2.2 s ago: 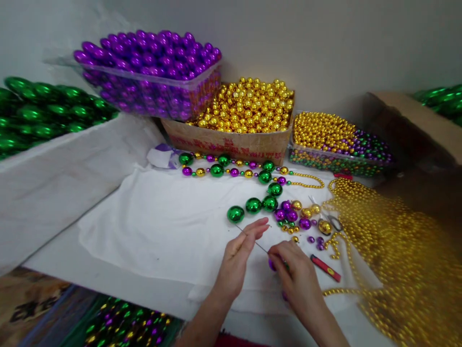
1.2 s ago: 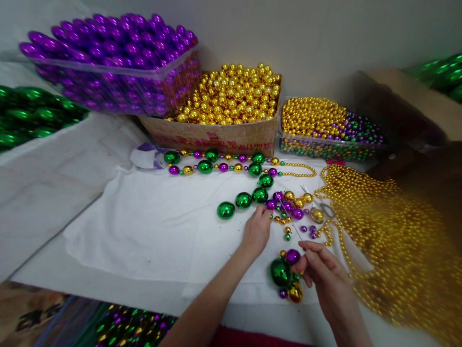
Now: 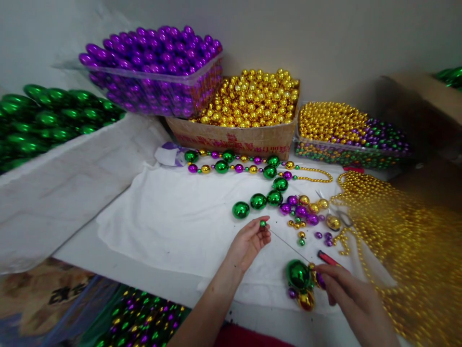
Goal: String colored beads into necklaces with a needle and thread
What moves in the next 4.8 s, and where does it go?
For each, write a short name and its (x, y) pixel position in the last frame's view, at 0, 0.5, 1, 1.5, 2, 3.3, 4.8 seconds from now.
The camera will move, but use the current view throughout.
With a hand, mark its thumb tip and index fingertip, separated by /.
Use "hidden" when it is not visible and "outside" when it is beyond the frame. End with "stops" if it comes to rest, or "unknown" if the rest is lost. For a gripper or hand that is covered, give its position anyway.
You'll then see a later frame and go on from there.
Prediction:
long thin needle: (292, 247) (292, 248) (289, 248) (280, 229) (248, 218) (256, 219) (272, 253)
multicolored bead strand: (299, 276) (300, 277) (299, 277) (301, 276) (277, 286) (329, 272) (331, 271)
small green bead: (263, 224) (262, 224) (261, 225) (280, 229) (267, 252) (291, 282) (291, 282)
medium gold bead: (333, 223) (333, 223) (333, 223) (333, 223) (333, 223) (333, 223) (252, 230)
left hand: (262, 223)/(267, 218) (261, 223)/(267, 219) (261, 223)/(266, 220) (279, 229)/(285, 224) (265, 235)/(276, 235) (265, 240)/(273, 246) (249, 228)/(253, 224)
right hand: (320, 277)/(312, 272) (323, 279)/(314, 273) (323, 279)/(315, 274) (308, 246)/(303, 245) (282, 244)/(274, 234) (265, 270)/(261, 250) (305, 273)/(302, 273)

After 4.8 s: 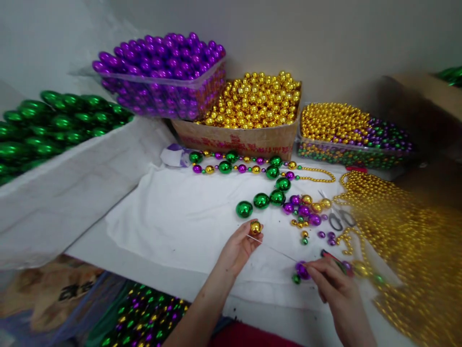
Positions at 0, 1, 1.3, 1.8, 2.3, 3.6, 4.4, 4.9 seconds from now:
long thin needle: (275, 251) (282, 252) (281, 253) (282, 254) (273, 247) (312, 228) (302, 242) (293, 251)
medium gold bead: (255, 228) (249, 228) (252, 231) (254, 232) (265, 242) (310, 293) stops
left hand: (253, 226)/(256, 222) (246, 226)/(249, 222) (249, 229)/(252, 224) (253, 231)/(255, 224) (263, 242)/(267, 235) (307, 233)/(315, 233) (271, 230)/(272, 225) (265, 230)/(265, 225)
right hand: (308, 270)/(305, 270) (314, 276)/(310, 278) (306, 274)/(302, 275) (302, 274)/(299, 274) (292, 274)/(291, 271) (336, 263)/(327, 256) (330, 272)/(320, 262) (329, 277)/(318, 271)

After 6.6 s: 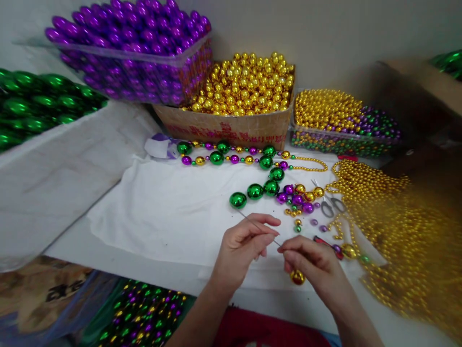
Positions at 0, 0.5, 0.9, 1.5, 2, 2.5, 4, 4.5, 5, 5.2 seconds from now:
long thin needle: (260, 228) (278, 221) (283, 216) (283, 235) (279, 244) (277, 246) (274, 246) (274, 243) (275, 238) (274, 235)
large green bead: (238, 200) (238, 200) (242, 208) (245, 218) (239, 218) (239, 217) (250, 224) (247, 230) (249, 219) (254, 222)
left hand: (275, 238)/(276, 240) (246, 211)/(248, 209) (250, 210)/(242, 200) (237, 209)/(250, 213) (231, 207)/(246, 211) (230, 206)/(244, 213) (241, 220)/(252, 207) (244, 232)/(254, 214) (243, 215)/(257, 217) (246, 216)/(260, 220)
right hand: (287, 255)/(280, 258) (297, 248)/(292, 251) (306, 248)/(301, 247) (316, 267)/(309, 262) (311, 272)/(304, 266) (309, 273)/(300, 268) (293, 268)/(285, 263) unknown

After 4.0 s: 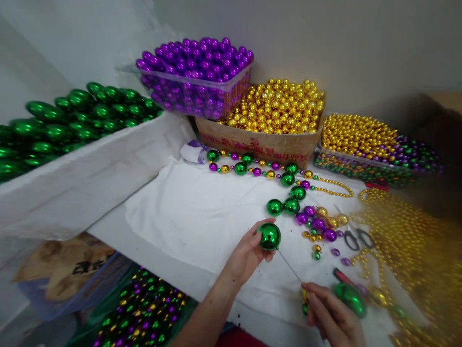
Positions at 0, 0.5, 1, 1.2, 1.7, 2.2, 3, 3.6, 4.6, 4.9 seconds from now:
long thin needle: (289, 264) (291, 260) (293, 256) (295, 252) (295, 252) (290, 246) (273, 233) (258, 238) (313, 249) (306, 254)
large green bead: (269, 236) (265, 242) (266, 231) (270, 235) (273, 236) (273, 237) (279, 235) (291, 258) (314, 301) (314, 301)
small gold bead: hidden hidden hidden hidden hidden hidden hidden hidden (306, 231) (277, 230)
left hand: (261, 231)/(271, 219) (265, 243)/(274, 227) (261, 225)/(274, 230) (261, 227)/(276, 233) (262, 227)/(276, 235) (261, 227)/(276, 234) (267, 228)/(277, 230) (268, 233)/(284, 222) (310, 235)/(312, 231) (277, 230)/(279, 225)

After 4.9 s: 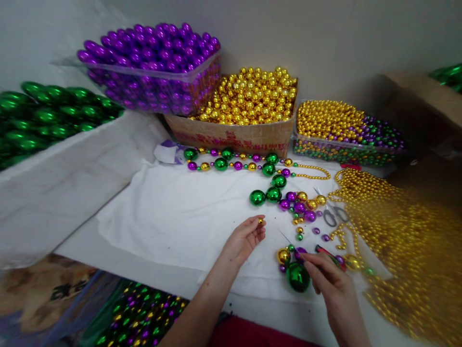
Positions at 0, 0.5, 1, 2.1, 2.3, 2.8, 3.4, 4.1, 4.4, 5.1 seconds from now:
long thin needle: (287, 240) (278, 247) (274, 250) (268, 258) (267, 257) (263, 247) (255, 233) (300, 234) (294, 240) (276, 257)
small gold bead: (261, 222) (248, 219) (248, 218) (241, 225) (242, 223) (250, 230) (269, 251) (309, 297) (309, 297) hidden
medium purple bead: (284, 204) (284, 204) (284, 204) (284, 204) (284, 204) (284, 204) (284, 204) (285, 203) (280, 216) (248, 220)
left hand: (260, 222)/(262, 217) (249, 220)/(250, 216) (246, 220)/(248, 214) (241, 226)/(243, 219) (241, 225)/(243, 218) (251, 233)/(252, 224) (269, 249)/(268, 254) (291, 212)/(293, 201) (288, 223)/(285, 212) (246, 219)/(248, 212)
right hand: (306, 263)/(301, 257) (304, 277)/(297, 268) (299, 278)/(290, 274) (292, 297)/(285, 290) (292, 297)/(285, 290) (285, 281)/(279, 274) (277, 269)/(273, 273) (309, 271)/(299, 267) (308, 274)/(302, 276) (300, 289)/(292, 280)

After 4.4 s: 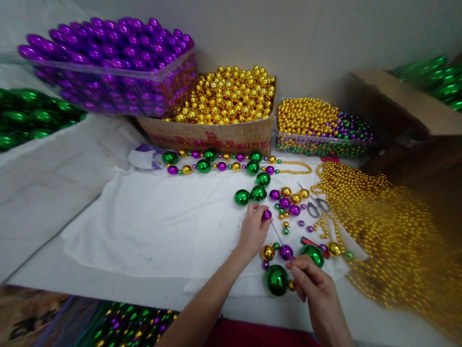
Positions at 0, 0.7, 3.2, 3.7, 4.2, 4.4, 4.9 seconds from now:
long thin needle: (279, 237) (262, 256) hidden hidden (238, 231) (228, 234) (188, 263)
medium purple bead: (266, 215) (233, 222) (234, 229) (247, 250) (253, 260) (256, 257) (247, 270)
left hand: (272, 220)/(269, 210) (230, 221)/(233, 214) (228, 233)/(227, 215) (241, 266)/(245, 236) (238, 240)/(249, 245) (233, 242)/(247, 246) (252, 278)/(256, 234)
right hand: (292, 268)/(288, 271) (285, 285)/(278, 276) unknown

